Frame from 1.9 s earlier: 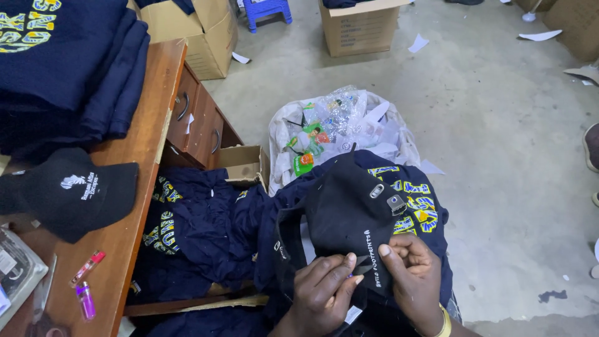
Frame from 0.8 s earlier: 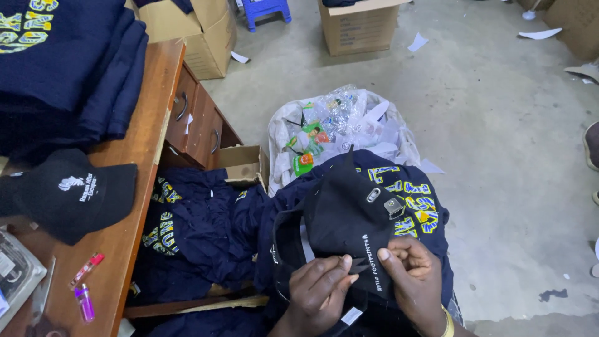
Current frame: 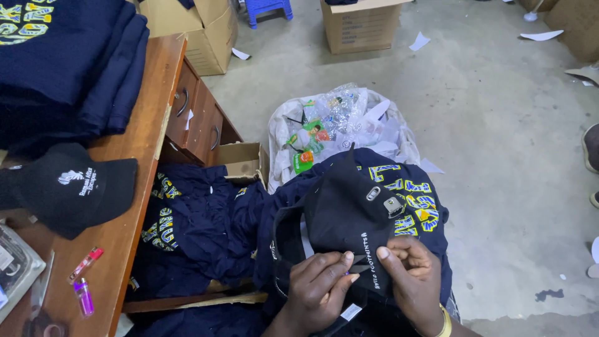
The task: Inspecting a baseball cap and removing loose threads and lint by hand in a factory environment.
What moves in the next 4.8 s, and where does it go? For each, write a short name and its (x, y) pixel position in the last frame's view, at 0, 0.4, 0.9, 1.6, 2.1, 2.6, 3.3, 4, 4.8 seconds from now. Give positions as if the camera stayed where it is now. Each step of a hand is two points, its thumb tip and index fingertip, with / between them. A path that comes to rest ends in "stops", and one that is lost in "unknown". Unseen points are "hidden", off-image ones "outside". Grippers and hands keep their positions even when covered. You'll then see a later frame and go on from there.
left hand: (356, 270)/(352, 260) (353, 270)/(349, 259) (350, 269)/(347, 256) (347, 258)/(344, 255) (350, 258)/(349, 255) (353, 263)/(349, 251) (355, 267)/(354, 253) (356, 261)/(352, 254) (354, 267)/(350, 256)

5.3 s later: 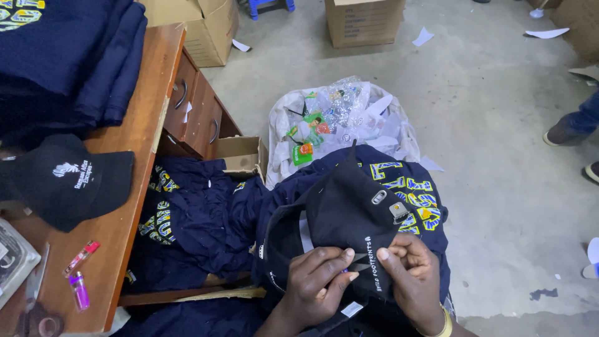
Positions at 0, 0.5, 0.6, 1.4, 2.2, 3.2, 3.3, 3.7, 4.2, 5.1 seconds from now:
right hand: (381, 250)/(388, 254) (381, 251)/(387, 251) (379, 251)/(387, 256) (380, 252)/(388, 249) (382, 252)/(389, 253) (380, 254)/(383, 248) (379, 254)/(388, 256) (379, 255)/(384, 251) (376, 255)/(385, 255) (381, 248)/(379, 238)

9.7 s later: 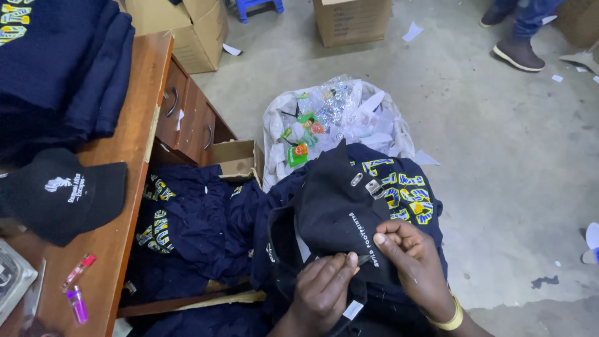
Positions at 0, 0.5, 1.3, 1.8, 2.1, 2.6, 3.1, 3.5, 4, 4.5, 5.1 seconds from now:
small purple-handled thread snips: (359, 261) (360, 261) (361, 260) (361, 267) (361, 266) (361, 265) (361, 262) (362, 260) (338, 291) (289, 259) (366, 274)
left hand: (354, 264)/(355, 257) (357, 265)/(356, 257) (357, 263)/(357, 256) (360, 272)/(356, 257) (360, 273)/(357, 256) (362, 271)/(358, 256) (361, 267)/(357, 257) (360, 264)/(359, 256) (373, 305)/(370, 274) (303, 241)/(321, 228) (369, 279)/(372, 252)
right hand: (377, 237)/(376, 236) (377, 235)/(376, 237) (377, 234)/(375, 234) (376, 232)/(372, 234) (375, 233)/(372, 236) (375, 233)/(372, 235) (377, 232)/(374, 234) (377, 233)/(375, 234) (378, 238)/(368, 233) (367, 257)/(362, 232) (368, 218)/(355, 222)

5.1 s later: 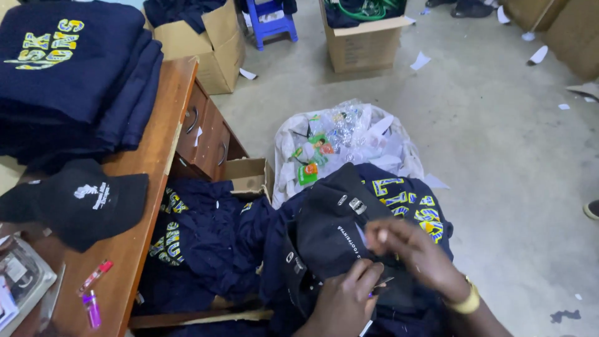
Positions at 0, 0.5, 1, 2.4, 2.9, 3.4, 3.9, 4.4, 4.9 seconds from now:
black baseball cap with white lettering and metal buckle: (341, 240) (332, 245) (336, 219) (334, 229) (348, 224) (335, 230) stops
small purple-handled thread snips: (376, 289) (383, 282) (371, 269) (311, 274) (329, 275) (322, 286) (326, 284) stops
left hand: (379, 294)/(382, 267) (377, 283)/(382, 274) (361, 272)/(367, 260) (318, 260)/(322, 247) (349, 265)/(347, 260) (348, 276)/(355, 280) (345, 270)/(345, 282) (346, 270)/(339, 286) (349, 268)/(347, 290)
right hand: (379, 233)/(366, 237) (334, 237)/(325, 213) (375, 186)/(381, 193) (368, 243)/(356, 236) (376, 253)/(364, 245) (366, 247)/(354, 236) (371, 236)/(376, 207) (367, 236)/(356, 231) (358, 249)/(354, 255)

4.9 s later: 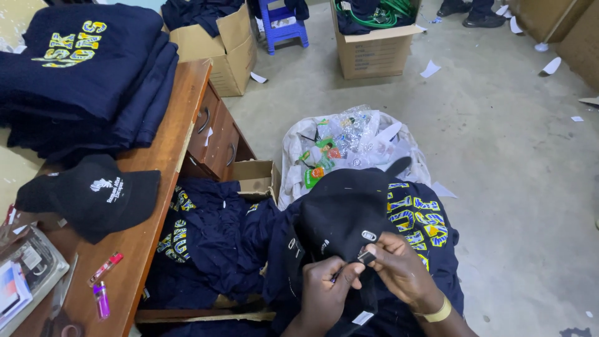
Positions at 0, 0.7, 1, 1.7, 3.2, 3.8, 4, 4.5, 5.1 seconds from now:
black baseball cap with white lettering and metal buckle: (343, 228) (349, 228) (345, 226) (351, 225) (350, 221) (348, 222) (352, 225) (367, 267) (360, 257)
small purple-handled thread snips: (337, 276) (342, 276) (339, 274) (342, 273) (341, 273) (325, 244) (299, 244) (280, 239) (258, 234)
left hand: (360, 264)/(357, 286) (368, 270)/(358, 287) (363, 266)/(353, 282) (360, 265)/(361, 267) (370, 266)/(371, 263) (359, 236)/(355, 235) (330, 228)/(331, 230) (302, 195)/(311, 177) (250, 211)/(206, 188)
right hand: (368, 247)/(364, 253) (365, 256)/(368, 263) (361, 249)/(365, 259) (366, 253)/(370, 258) (357, 256)/(357, 260) (351, 262)/(354, 269) (368, 245)/(366, 250) (416, 277)/(409, 243) (419, 241)/(412, 262)

